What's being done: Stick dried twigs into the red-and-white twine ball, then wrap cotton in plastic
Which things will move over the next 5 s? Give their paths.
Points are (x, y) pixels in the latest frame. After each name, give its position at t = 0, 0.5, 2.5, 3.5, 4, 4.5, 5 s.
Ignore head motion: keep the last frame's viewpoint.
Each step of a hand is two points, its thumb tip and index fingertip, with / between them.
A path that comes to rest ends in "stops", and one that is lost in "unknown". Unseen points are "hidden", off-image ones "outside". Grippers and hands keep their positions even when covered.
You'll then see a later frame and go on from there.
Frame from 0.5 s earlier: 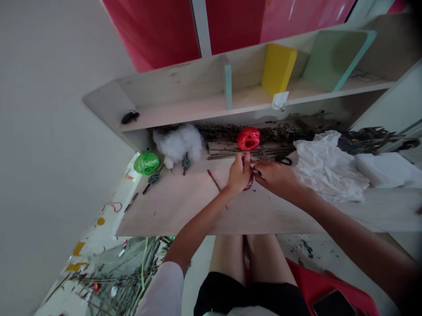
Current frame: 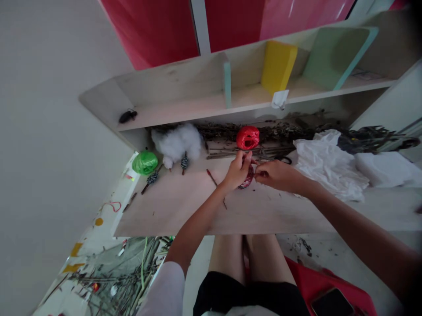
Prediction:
red-and-white twine ball: (247, 177) (241, 176) (252, 180) (243, 174) (230, 171) (231, 173) (233, 174)
left hand: (253, 155)/(252, 160) (248, 156)/(245, 163) (247, 156)/(246, 165) (233, 155)/(233, 162) (222, 154)/(222, 160) (222, 154)/(223, 161) (224, 156)/(225, 163)
right hand: (258, 176)/(260, 183) (246, 178)/(250, 184) (261, 179)/(266, 187) (253, 160)/(252, 165) (234, 164)/(234, 166) stops

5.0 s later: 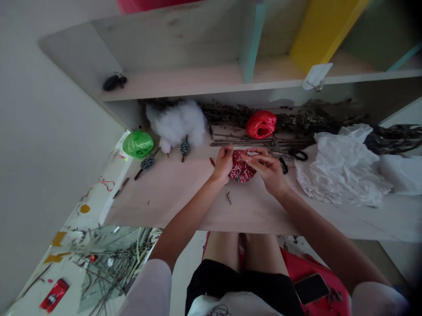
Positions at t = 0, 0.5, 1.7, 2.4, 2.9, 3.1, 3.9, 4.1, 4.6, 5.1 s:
right hand: (246, 158)/(242, 159) (244, 160)/(243, 165) (242, 162)/(244, 166) (241, 165)/(245, 169) (240, 167)/(248, 168) (241, 166)/(248, 160) (246, 159)/(237, 154) stops

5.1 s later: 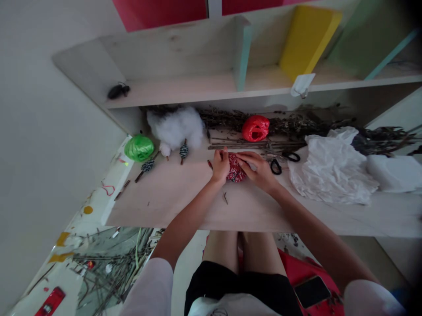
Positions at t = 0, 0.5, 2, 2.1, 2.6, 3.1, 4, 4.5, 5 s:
red-and-white twine ball: (236, 168) (232, 164) (226, 157) (227, 157) (226, 155) (223, 154) (216, 152) (218, 151) (227, 156)
left hand: (225, 148)/(226, 155) (218, 147)/(221, 154) (211, 144)/(215, 146) (212, 143)/(217, 145) (218, 138)/(224, 138) (211, 138)/(224, 141) (206, 141)/(218, 138) (209, 142)/(219, 139) (219, 143)/(229, 140)
right hand: (239, 162)/(232, 157) (242, 161)/(239, 160) (238, 168)/(241, 174) (239, 167)/(242, 173) (242, 166)/(244, 170) (243, 165)/(247, 170) (246, 162)/(247, 166) (240, 168)/(240, 172) (239, 169)/(241, 174)

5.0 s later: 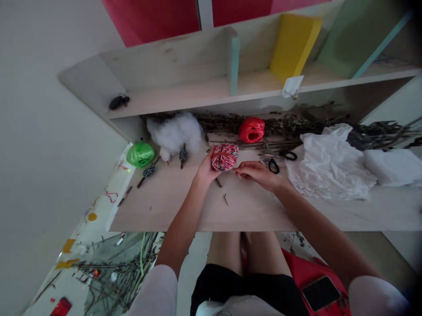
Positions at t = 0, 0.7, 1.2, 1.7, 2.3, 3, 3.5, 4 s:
red-and-white twine ball: (225, 158) (232, 165) (215, 155) (219, 163) (216, 162) (223, 167) (224, 161) (225, 162)
left hand: (216, 146)/(226, 142) (228, 149)/(235, 148) (207, 144)/(210, 137) (216, 146)/(232, 148) (216, 147)/(231, 146) (222, 150)/(240, 153) (219, 145)/(235, 147) (220, 147)/(235, 149)
right hand: (236, 170)/(239, 175) (237, 171)/(239, 174) (237, 171)/(238, 175) (243, 160)/(246, 165) (242, 161)/(245, 167) (242, 162)/(239, 163) (292, 136)/(292, 135) (409, 168)/(412, 166)

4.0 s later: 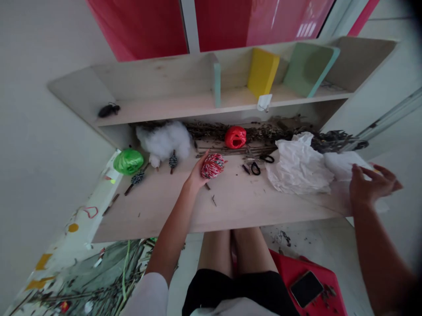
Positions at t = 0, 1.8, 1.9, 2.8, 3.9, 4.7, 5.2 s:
red-and-white twine ball: (213, 166) hidden (65, 270) hidden hidden hidden hidden
thin white plastic sheet: hidden hidden hidden hidden hidden (348, 138) (258, 148)
right hand: (358, 167)/(359, 165) (238, 182)/(238, 185) (237, 184)/(237, 186) (239, 182)/(237, 185) (274, 167)/(292, 159) (373, 134)/(361, 150) (254, 171)/(244, 163)

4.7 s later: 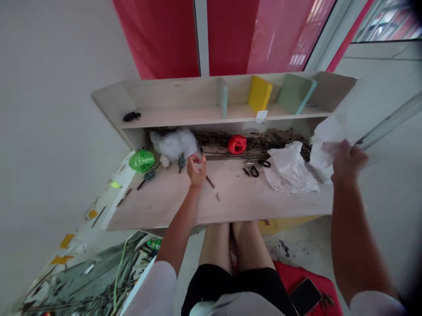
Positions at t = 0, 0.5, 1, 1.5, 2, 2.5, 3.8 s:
thin white plastic sheet: (326, 145) (256, 150) (227, 182) (236, 184) (232, 184) (236, 182) hidden
left hand: (204, 158)/(197, 155) (212, 163)/(209, 164) (204, 160)/(201, 159) (204, 160)/(200, 159) (204, 160)/(201, 159) (213, 171)/(206, 167) (215, 169)/(216, 168)
right hand: (343, 142)/(336, 154) (253, 168)/(244, 162) (248, 194)/(238, 187) (256, 197)/(249, 187) (242, 197)/(234, 186) (238, 199)/(243, 178) unknown

